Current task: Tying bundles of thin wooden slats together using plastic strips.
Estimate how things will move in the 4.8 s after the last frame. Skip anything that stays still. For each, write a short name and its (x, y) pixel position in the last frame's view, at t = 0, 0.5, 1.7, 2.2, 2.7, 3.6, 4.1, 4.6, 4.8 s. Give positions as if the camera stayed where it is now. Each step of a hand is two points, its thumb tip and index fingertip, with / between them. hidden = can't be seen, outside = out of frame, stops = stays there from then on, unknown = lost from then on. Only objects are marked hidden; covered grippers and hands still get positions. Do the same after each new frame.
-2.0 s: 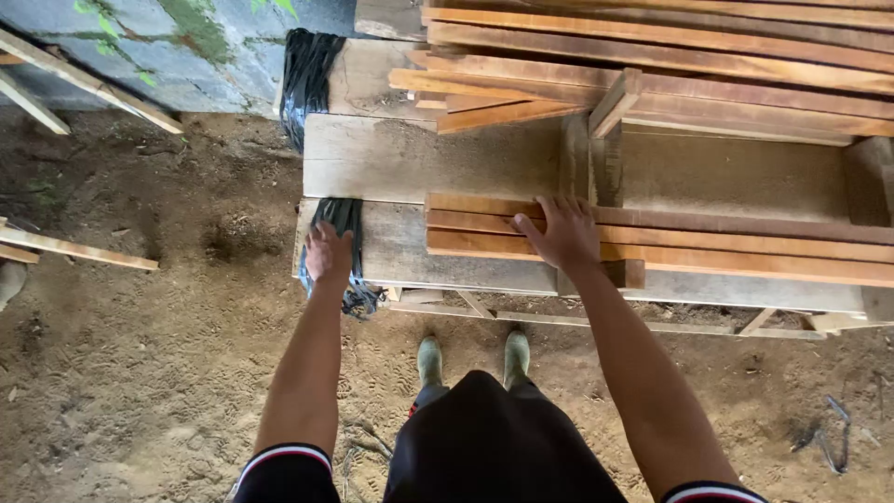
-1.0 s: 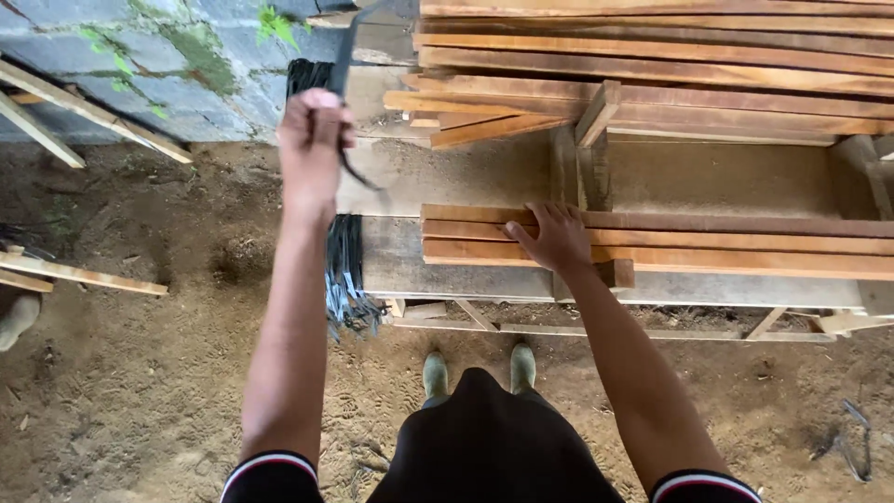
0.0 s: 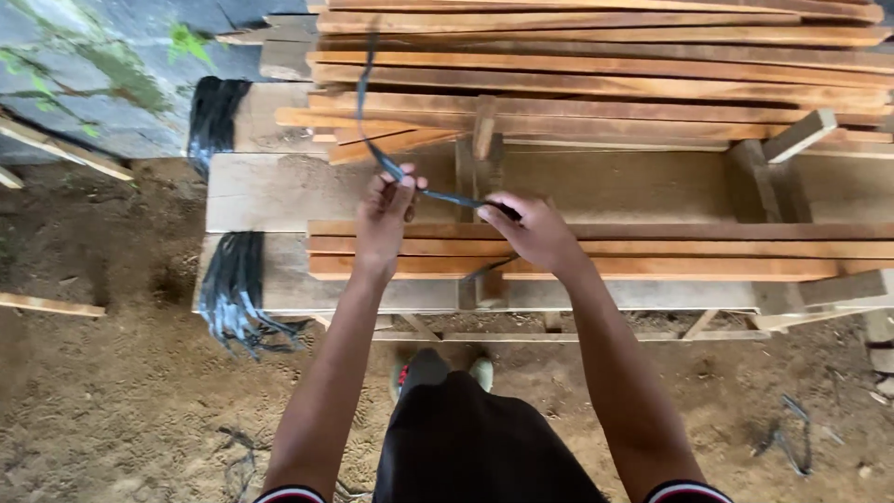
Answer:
black plastic strip: (450, 198) (504, 192) (615, 220) (615, 230) (592, 221) (582, 224) (543, 230) (548, 223) (550, 225)
left hand: (410, 180)/(410, 167) (424, 161)/(428, 159) (571, 216)/(569, 214) (564, 231)/(548, 241) (558, 226)/(552, 232) (538, 309)/(547, 284) (534, 298)/(530, 293) (519, 319)/(524, 307) (524, 317)/(530, 308)
right hand: (482, 211)/(481, 210) (597, 227)/(599, 227) (606, 225)/(605, 204) (588, 223)/(584, 222) (570, 220)/(573, 226) (549, 223)/(543, 220) (548, 234)/(549, 240) (548, 227)/(548, 220) (549, 224)/(550, 217)

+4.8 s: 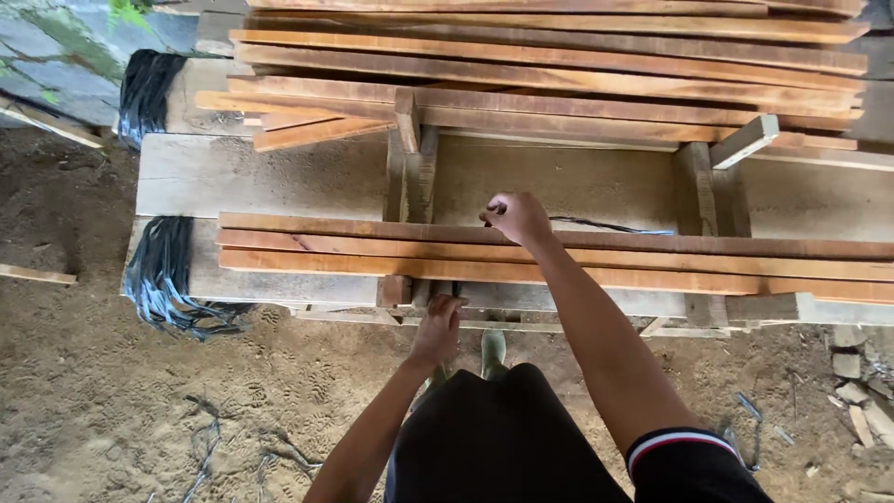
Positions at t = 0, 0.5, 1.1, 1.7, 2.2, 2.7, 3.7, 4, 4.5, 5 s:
black plastic strip: (489, 218) (484, 223) (467, 218) (445, 247) (443, 238) (443, 252) (446, 243) (447, 243) (447, 245) (449, 254)
left hand: (459, 312)/(466, 304) (446, 293)/(459, 280) (455, 306)/(459, 297) (434, 251)/(441, 244) (436, 257)/(428, 258) (445, 209)/(443, 191) (453, 203)/(450, 200) (455, 207)/(455, 203) (457, 211)/(451, 205) (456, 224)/(453, 234)
right hand: (485, 218)/(490, 210) (485, 223)/(486, 203) (469, 197)/(468, 188) (455, 211)/(452, 215) (442, 187)/(434, 191) (453, 206)/(457, 222) (465, 195)/(461, 200) (461, 211)/(465, 201) (463, 197)/(461, 203) (466, 231)/(467, 229)

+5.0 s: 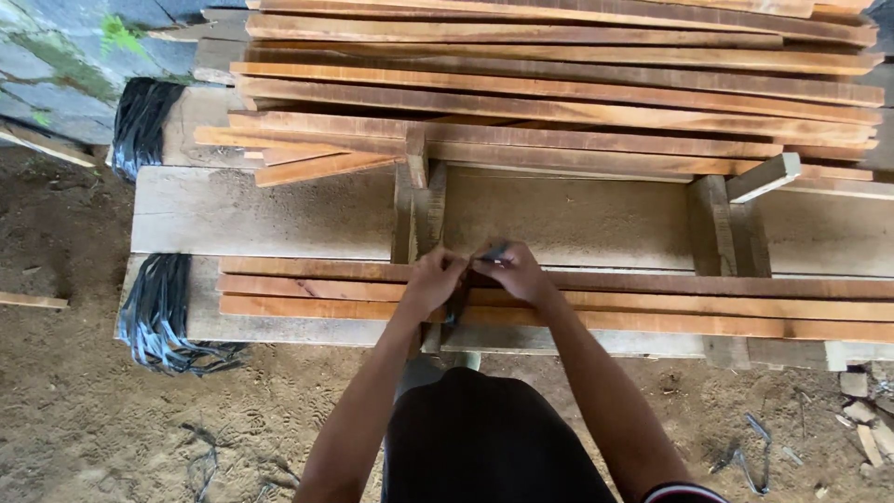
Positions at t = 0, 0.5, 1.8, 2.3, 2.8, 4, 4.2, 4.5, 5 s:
left hand: (463, 259)/(460, 266) (469, 255)/(470, 256) (464, 251)/(468, 255) (466, 247)/(464, 252) (445, 256)/(430, 273) (432, 236)/(440, 251) (449, 237)/(461, 256) (447, 255)/(439, 282) (422, 252)/(423, 278)
right hand: (475, 269)/(476, 267) (476, 256)/(467, 247) (470, 243)/(474, 249) (469, 248)/(477, 251) (475, 240)/(486, 247) (461, 203)/(457, 216) (458, 211)/(461, 222) (451, 202)/(451, 221) (448, 212)/(451, 228)

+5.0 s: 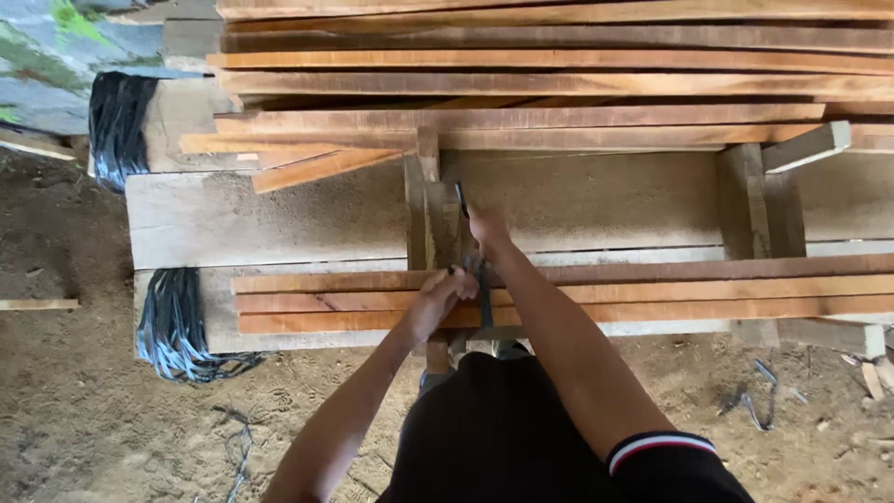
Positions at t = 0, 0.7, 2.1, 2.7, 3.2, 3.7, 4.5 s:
left hand: (460, 266)/(462, 293) (456, 260)/(470, 276) (471, 286)/(472, 293) (472, 256)/(478, 281) (467, 270)/(475, 279) (462, 249)/(471, 269) (472, 291)/(474, 315)
right hand: (471, 203)/(474, 219) (497, 229)/(510, 246) (481, 205)/(479, 215) (494, 217)/(494, 229) (470, 214)/(472, 220) (470, 209)/(474, 223) (473, 223)/(476, 231)

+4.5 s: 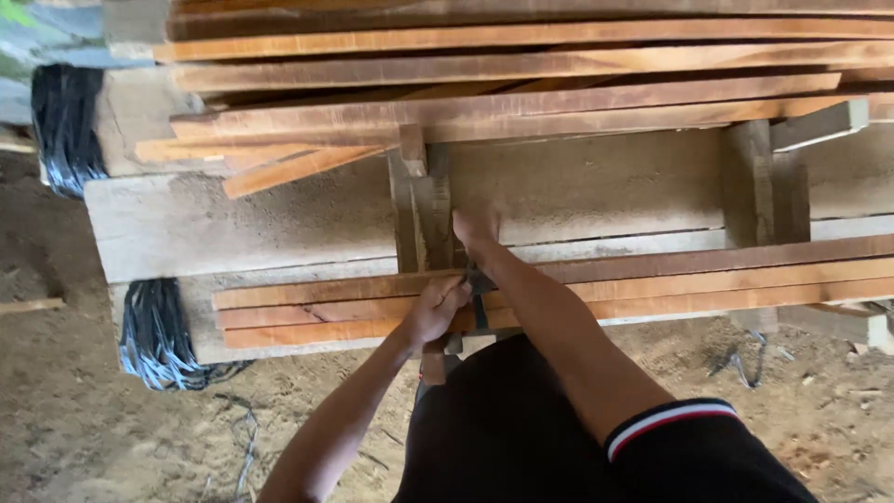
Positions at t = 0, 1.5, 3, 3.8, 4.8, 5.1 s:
left hand: (466, 285)/(469, 308) (465, 278)/(470, 288) (468, 262)/(454, 291) (448, 210)/(448, 207) (479, 247)/(470, 269) (483, 244)/(469, 276)
right hand: (463, 210)/(467, 219) (461, 193)/(468, 213) (498, 186)/(494, 202) (489, 293)/(477, 272) (484, 291)/(475, 260) (483, 300)/(478, 263)

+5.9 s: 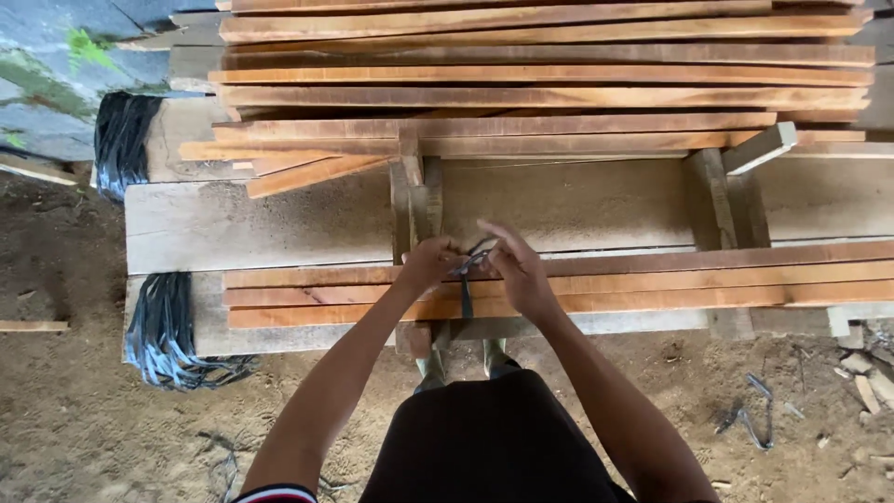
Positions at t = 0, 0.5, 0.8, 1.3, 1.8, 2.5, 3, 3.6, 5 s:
left hand: (465, 258)/(462, 254) (467, 263)/(454, 267) (469, 259)/(460, 253) (452, 260)/(456, 259) (458, 261)/(458, 258) (456, 265)/(450, 251) (452, 260)/(436, 247) (454, 261)/(426, 255) (460, 257)/(451, 255)
right hand: (494, 250)/(481, 221) (443, 221)/(425, 191) (441, 188)/(433, 154) (460, 274)/(456, 251) (466, 270)/(458, 256) (462, 272)/(463, 261) (457, 262)/(462, 259) (454, 259)/(461, 255) (456, 253)/(467, 252)

